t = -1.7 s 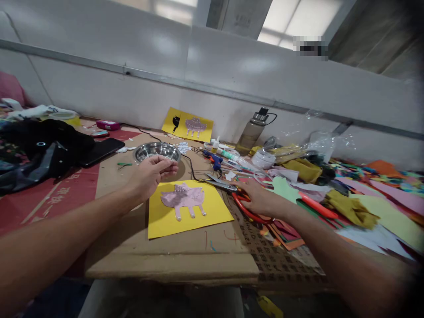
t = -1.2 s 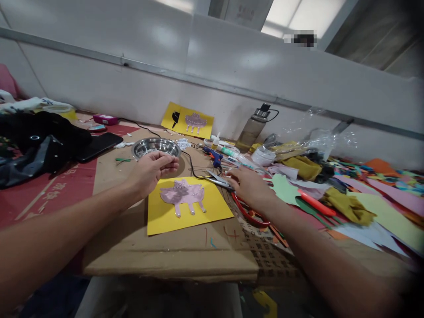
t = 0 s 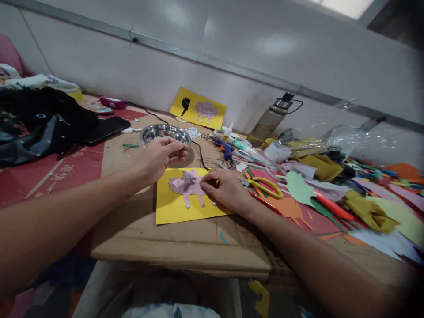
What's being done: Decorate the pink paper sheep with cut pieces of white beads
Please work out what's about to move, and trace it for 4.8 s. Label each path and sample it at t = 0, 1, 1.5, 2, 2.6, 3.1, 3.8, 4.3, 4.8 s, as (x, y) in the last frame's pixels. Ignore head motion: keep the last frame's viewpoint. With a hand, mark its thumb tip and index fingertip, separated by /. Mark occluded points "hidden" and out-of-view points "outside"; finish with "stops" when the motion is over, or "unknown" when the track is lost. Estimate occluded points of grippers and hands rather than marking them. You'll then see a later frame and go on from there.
scissors with red and yellow handles: (248, 183) (248, 183) (248, 183) (244, 183) (254, 183) (222, 168) (214, 172) stops
string of white beads: (185, 148) (186, 147) (191, 155) (190, 151) (188, 151) (190, 155) (189, 161) stops
left hand: (186, 145)/(183, 148) (187, 146)/(184, 148) (192, 153)/(189, 155) (194, 152)/(191, 157) (193, 152)/(188, 157) (193, 155)/(190, 158) (196, 158)/(194, 158) (197, 160)/(196, 161) (195, 162)/(194, 163)
right hand: (202, 184)/(199, 185) (203, 186)/(200, 188) (200, 186)/(199, 188) (245, 182)/(243, 175) (256, 197)/(251, 173) (219, 182)/(216, 161) (210, 187)/(209, 167) stops

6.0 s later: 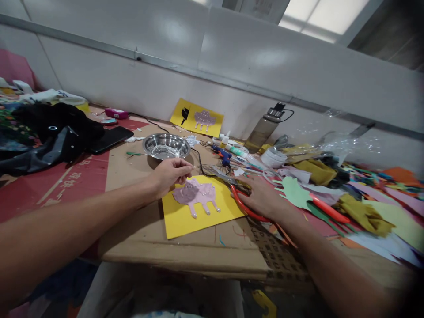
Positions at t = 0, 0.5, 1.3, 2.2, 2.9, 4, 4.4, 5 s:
scissors with red and yellow handles: (233, 182) (241, 189) stops
left hand: (195, 168)/(192, 170) (195, 168)/(192, 171) (199, 170)/(194, 174) (201, 176)/(197, 179) (197, 174)/(194, 176) (195, 170)/(193, 173) stops
right hand: (236, 190)/(232, 179) (228, 175)/(224, 175) (213, 173)/(213, 172) (206, 177)/(203, 178) (212, 186)/(209, 188) (210, 198)/(204, 201) (209, 198)/(205, 201) (210, 196)/(205, 198)

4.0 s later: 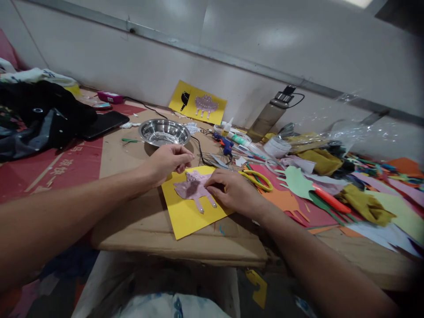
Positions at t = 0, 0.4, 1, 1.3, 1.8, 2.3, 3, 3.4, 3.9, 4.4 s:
string of white beads: (194, 156) (194, 156) (195, 157) (195, 157) (196, 158) (196, 157) (195, 157) (196, 159) (206, 170) (212, 169)
left hand: (194, 158)/(192, 160) (194, 158)/(192, 161) (194, 159)/(193, 161) (194, 160)/(193, 162) (194, 159)/(193, 162) (195, 160)/(194, 162) (194, 159)/(193, 161) (196, 161)/(194, 163) (208, 172)/(205, 177) (215, 172)/(211, 173)
right hand: (210, 187)/(203, 190) (208, 187)/(204, 190) (209, 185)/(204, 186) (208, 187)/(204, 190) (210, 190)/(208, 192) (209, 188)/(207, 189) (212, 185)/(205, 186) (210, 188)/(203, 191) (209, 173)/(206, 174) (213, 171)/(213, 172)

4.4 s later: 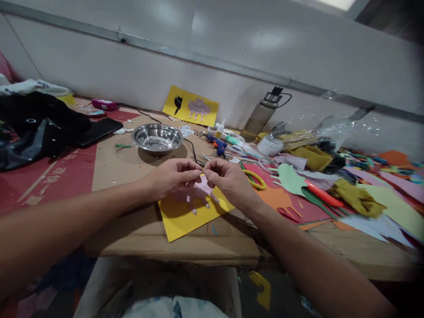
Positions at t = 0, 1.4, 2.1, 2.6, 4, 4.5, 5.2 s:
scissors with red and yellow handles: (242, 178) (240, 173) (211, 170) (210, 171) (232, 173) stops
string of white beads: (203, 170) (186, 153) (188, 162) (192, 165) (191, 166) (189, 159) (189, 158)
left hand: (205, 174)/(202, 175) (187, 153)/(184, 156) (189, 156)/(188, 156) (196, 160)/(193, 162) (191, 162)/(188, 166) (189, 156)/(186, 160) (188, 155)/(185, 159)
right hand: (203, 172)/(204, 174) (240, 187)/(236, 163) (202, 187)/(201, 166) (199, 189)/(198, 167) (236, 182)/(231, 167) (222, 162)/(219, 164) (223, 162)/(220, 164)

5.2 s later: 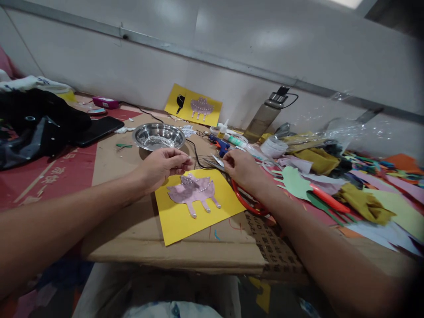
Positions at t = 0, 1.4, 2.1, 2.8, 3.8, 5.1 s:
scissors with red and yellow handles: (233, 176) (233, 176) (233, 176) (233, 176) (243, 167) (213, 173)
string of white beads: (191, 160) (189, 159) (200, 173) (203, 173) (186, 151) (189, 163)
left hand: (191, 157)/(188, 160) (190, 156)/(188, 159) (203, 173)/(201, 179) (204, 176)/(201, 179) (185, 152)/(180, 155) (195, 157)/(191, 158)
right hand: (226, 163)/(223, 165) (201, 190)/(195, 193) (203, 176)/(203, 177) (206, 175)/(207, 177) (246, 185)/(243, 161) (204, 193)/(207, 167)

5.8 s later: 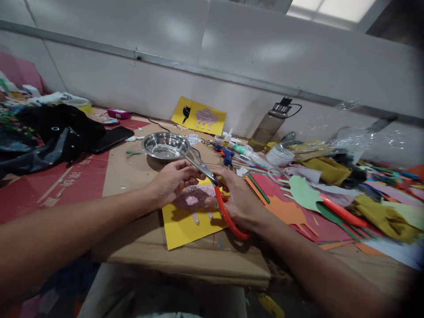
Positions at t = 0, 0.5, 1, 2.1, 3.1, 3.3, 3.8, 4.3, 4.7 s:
scissors with red and yellow handles: (217, 182) (217, 181) (234, 175) (235, 186) stops
string of white beads: (200, 174) (200, 173) (194, 168) (193, 164) (191, 165) (191, 164) (190, 162) (191, 162) (197, 170)
left hand: (202, 169)/(199, 168) (200, 170)/(200, 167) (194, 166)/(193, 169) (193, 164)/(190, 166) (191, 164)/(189, 165) (192, 163)/(188, 165) (191, 162)/(188, 163) (191, 163)/(188, 163) (197, 171)/(195, 173)
right hand: (208, 200)/(208, 175) (207, 199)/(208, 175) (234, 185)/(230, 169) (224, 173)/(222, 175) (201, 196)/(195, 200) (200, 198)/(196, 201) (203, 199)/(197, 200) (202, 200)/(198, 204) (206, 186)/(204, 186)

